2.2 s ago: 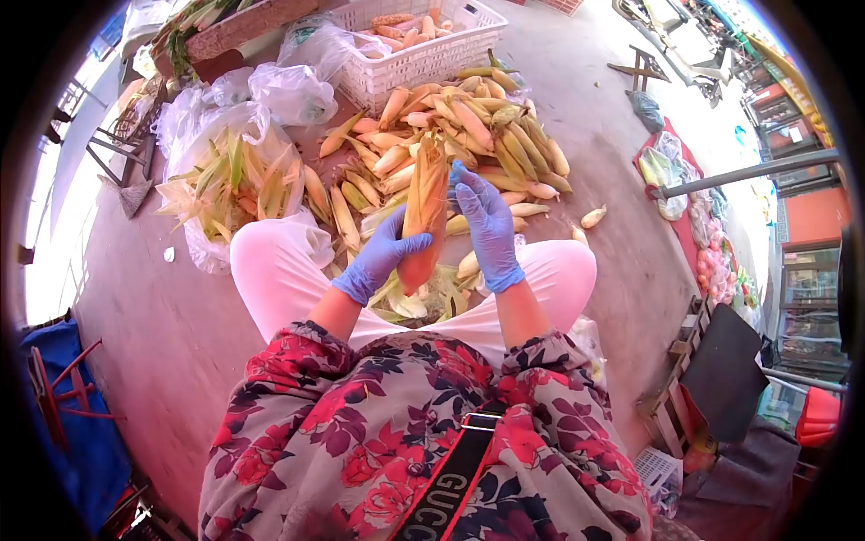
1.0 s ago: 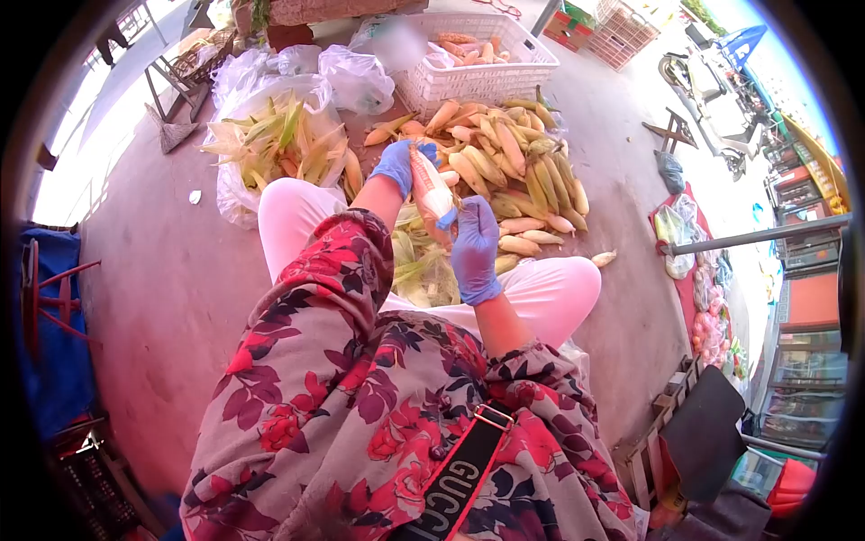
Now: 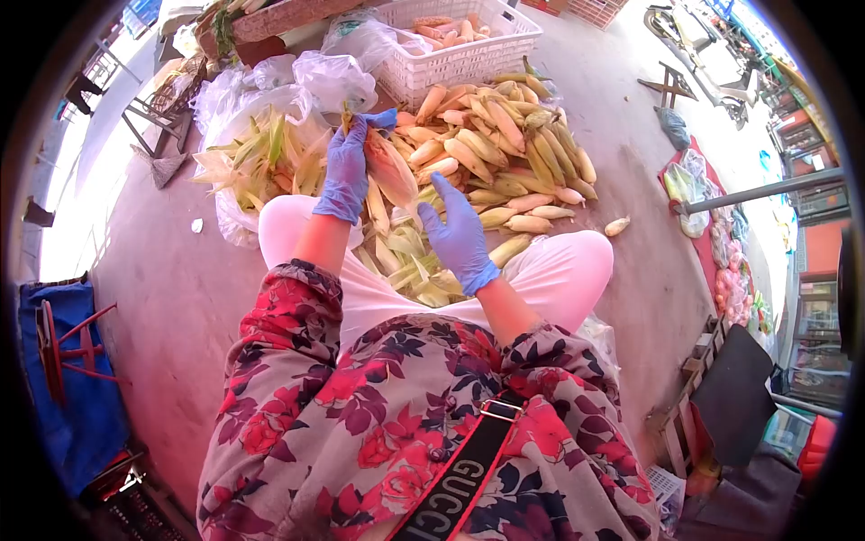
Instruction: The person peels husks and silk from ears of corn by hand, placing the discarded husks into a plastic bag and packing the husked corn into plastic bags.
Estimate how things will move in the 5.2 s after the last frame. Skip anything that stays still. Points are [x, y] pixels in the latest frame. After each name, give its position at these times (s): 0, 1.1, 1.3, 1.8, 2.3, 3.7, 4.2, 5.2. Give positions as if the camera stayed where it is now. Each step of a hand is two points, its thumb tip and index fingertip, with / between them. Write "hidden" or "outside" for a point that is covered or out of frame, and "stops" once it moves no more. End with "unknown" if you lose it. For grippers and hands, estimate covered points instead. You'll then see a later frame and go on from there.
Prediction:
ear of corn: [388, 165] [477, 178] [487, 161] [510, 188] hidden hidden hidden hidden
corn husk with stalk: hidden [439, 262] [443, 273] [411, 226] [454, 239] hidden hidden hidden
left hand: [356, 119]/[374, 117] [482, 216]/[471, 176] [483, 208]/[469, 186] [432, 185]/[424, 169] [457, 189]/[453, 184] [396, 134]/[392, 123] [400, 144]/[397, 135] [398, 138]/[392, 125]
right hand: [414, 211]/[444, 175] [496, 130]/[478, 136] [480, 150]/[483, 141] [491, 191]/[491, 183] [451, 235]/[450, 217] [459, 208]/[471, 197] [426, 247]/[435, 268] [442, 173]/[461, 174]

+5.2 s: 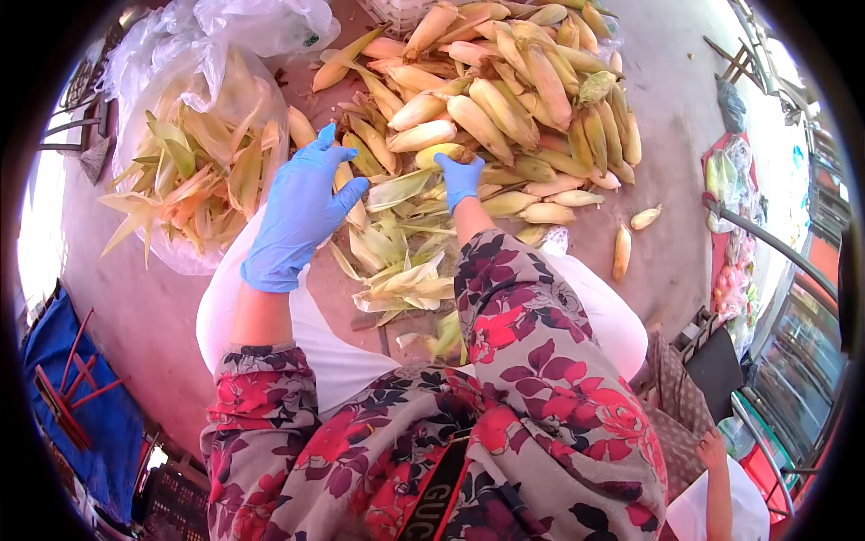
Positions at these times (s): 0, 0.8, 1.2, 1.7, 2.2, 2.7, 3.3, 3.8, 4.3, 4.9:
ear of corn: [441, 156] [491, 509] [468, 524] [445, 516] [427, 496] [445, 513] [450, 496] [415, 466] [374, 478] [439, 519]
left hand: [358, 184]/[346, 149] [482, 475]/[485, 398] [458, 486]/[484, 434] [416, 448]/[468, 412] [390, 400]/[450, 367] [472, 443]/[419, 410] [465, 423]/[419, 397] [396, 410]/[392, 355] [278, 292]/[353, 240] outside/[453, 490]
right hand: [438, 152]/[466, 150] [562, 460]/[553, 448] [508, 494]/[518, 471] [477, 499]/[489, 496] [430, 494]/[431, 496] [483, 500]/[474, 463] [496, 474]/[470, 468] [512, 413]/[489, 430] [490, 500]/[470, 500] [421, 441]/[444, 396]

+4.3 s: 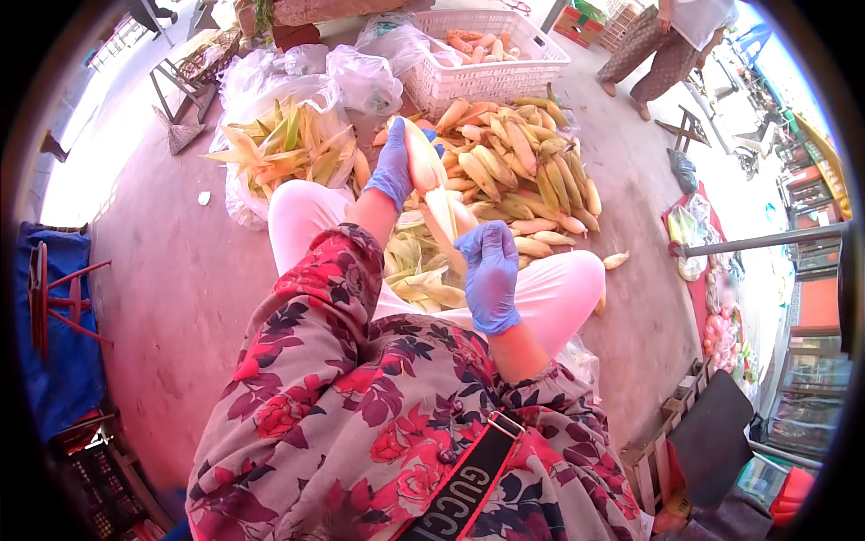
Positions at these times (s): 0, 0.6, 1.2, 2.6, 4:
ear of corn: [422, 160] [458, 173] [468, 190] [462, 190] [436, 180]
left hand: [396, 117]/[423, 128] [442, 124]/[469, 119] [407, 140]/[416, 144] [462, 212]/[467, 209] [424, 136]/[436, 137]
right hand: [496, 223]/[480, 242] [442, 214]/[459, 183] [463, 230]/[446, 209] [521, 186]/[516, 168] [422, 221]/[445, 182]

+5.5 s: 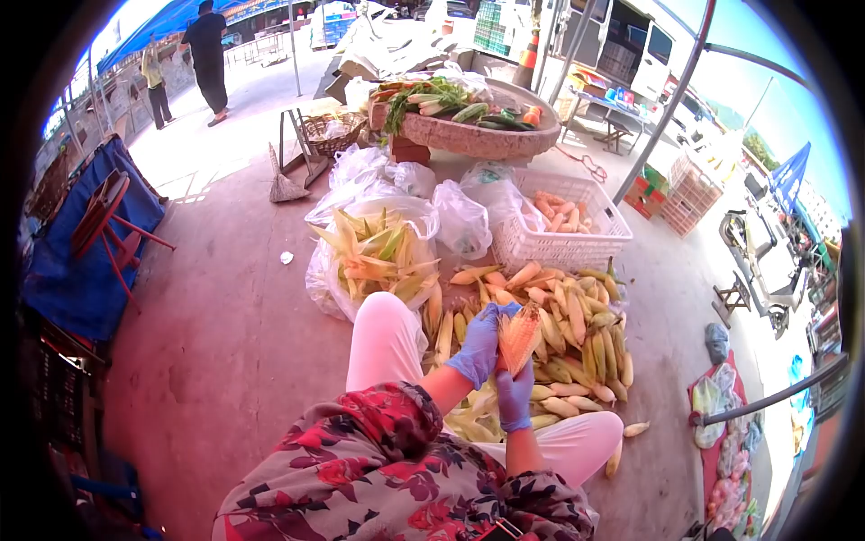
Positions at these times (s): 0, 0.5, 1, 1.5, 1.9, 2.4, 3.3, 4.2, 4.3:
ear of corn: [518, 338] [527, 353] [537, 348] [528, 349] [516, 327] [512, 322] [481, 331] [458, 303] [475, 330]
corn husk with stalk: hidden hidden hidden hidden [492, 390] [501, 396] [550, 368] hidden hidden
left hand: [496, 301]/[512, 306] [514, 326]/[521, 339] [522, 375]/[525, 332] [512, 371]/[512, 344] [511, 323]/[521, 321] [526, 335]/[528, 323] [491, 340]/[489, 336] [451, 294]/[462, 300] [475, 318]/[476, 324]
right hand: [502, 369]/[509, 345] [548, 321]/[538, 323] [565, 323]/[560, 314] [560, 330]/[547, 320] [497, 361]/[525, 334] [491, 363]/[504, 336] [543, 366]/[552, 366] [495, 387]/[507, 387] [481, 373]/[500, 367]

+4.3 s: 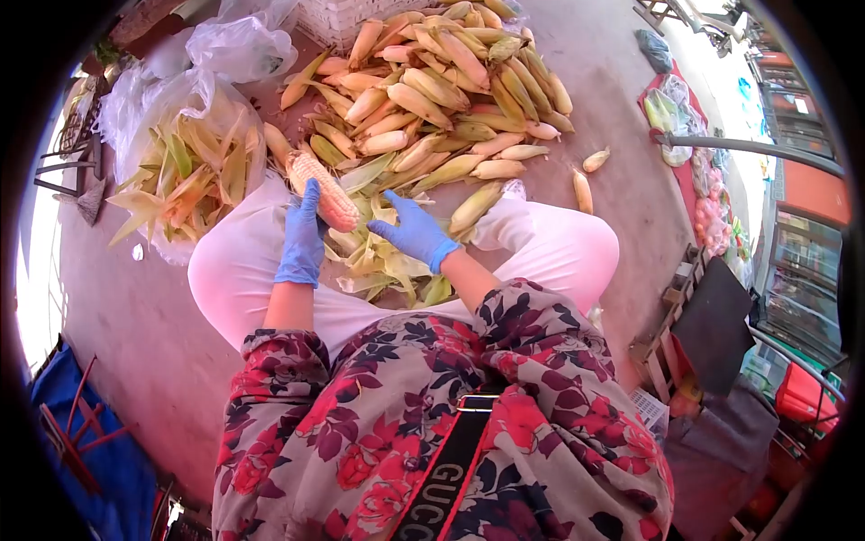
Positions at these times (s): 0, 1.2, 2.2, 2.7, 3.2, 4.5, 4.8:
long ear of corn: [309, 176] [302, 154] [395, 261] [505, 233] [512, 268] [359, 207] [401, 212]
left hand: [310, 182]/[320, 179] [312, 161]/[317, 151] [301, 179]/[317, 188] [369, 264]/[394, 282] [488, 256]/[447, 192] [292, 103]/[352, 82] [325, 120]/[352, 111]
right hand: [372, 235]/[393, 200] [314, 192]/[330, 183] [386, 263]/[397, 223] [541, 108]/[516, 106] [578, 141]/[524, 110] [456, 194]/[492, 163] [387, 236]/[386, 202]

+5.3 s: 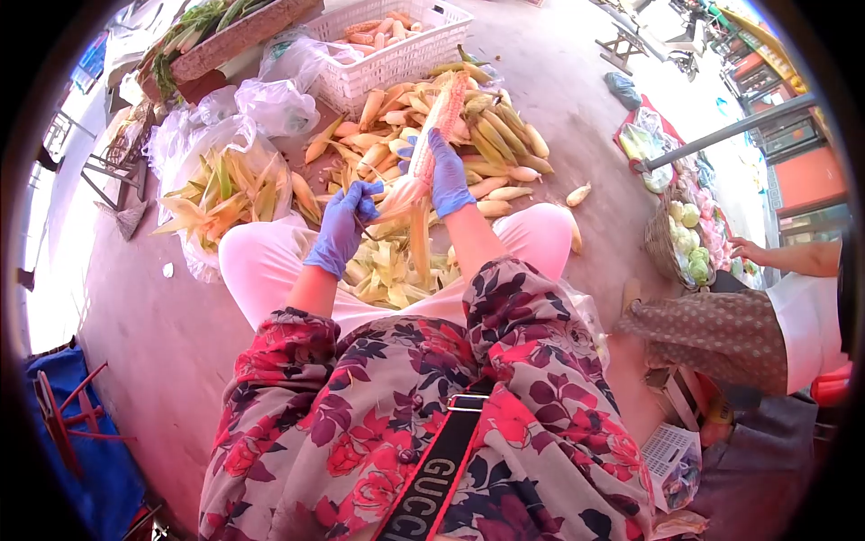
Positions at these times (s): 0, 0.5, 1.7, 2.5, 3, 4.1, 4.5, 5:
long ear of corn: [437, 131] [353, 157] [399, 188] [283, 190] [313, 203] [301, 204] [323, 194] [346, 200]
corn stub with husk leaves: hidden hidden hidden [345, 156] [340, 193] [399, 176] [362, 213] [433, 196]
short piece of corn cob: hidden hidden hidden hidden hidden [374, 166] [335, 207] [408, 191]
left hand: [357, 180]/[373, 183] [367, 156]/[374, 149] [382, 205]/[377, 192] [283, 194]/[304, 186] [325, 223]/[313, 200] [320, 207]/[308, 184] [331, 212]/[332, 184] [339, 171]/[345, 179]
right hand: [434, 132]/[415, 141] [372, 222]/[374, 196] [388, 253]/[395, 246] [330, 175]/[330, 170] [338, 200]/[299, 170] [383, 192]/[374, 160] [354, 229]/[335, 185] [415, 204]/[406, 191]

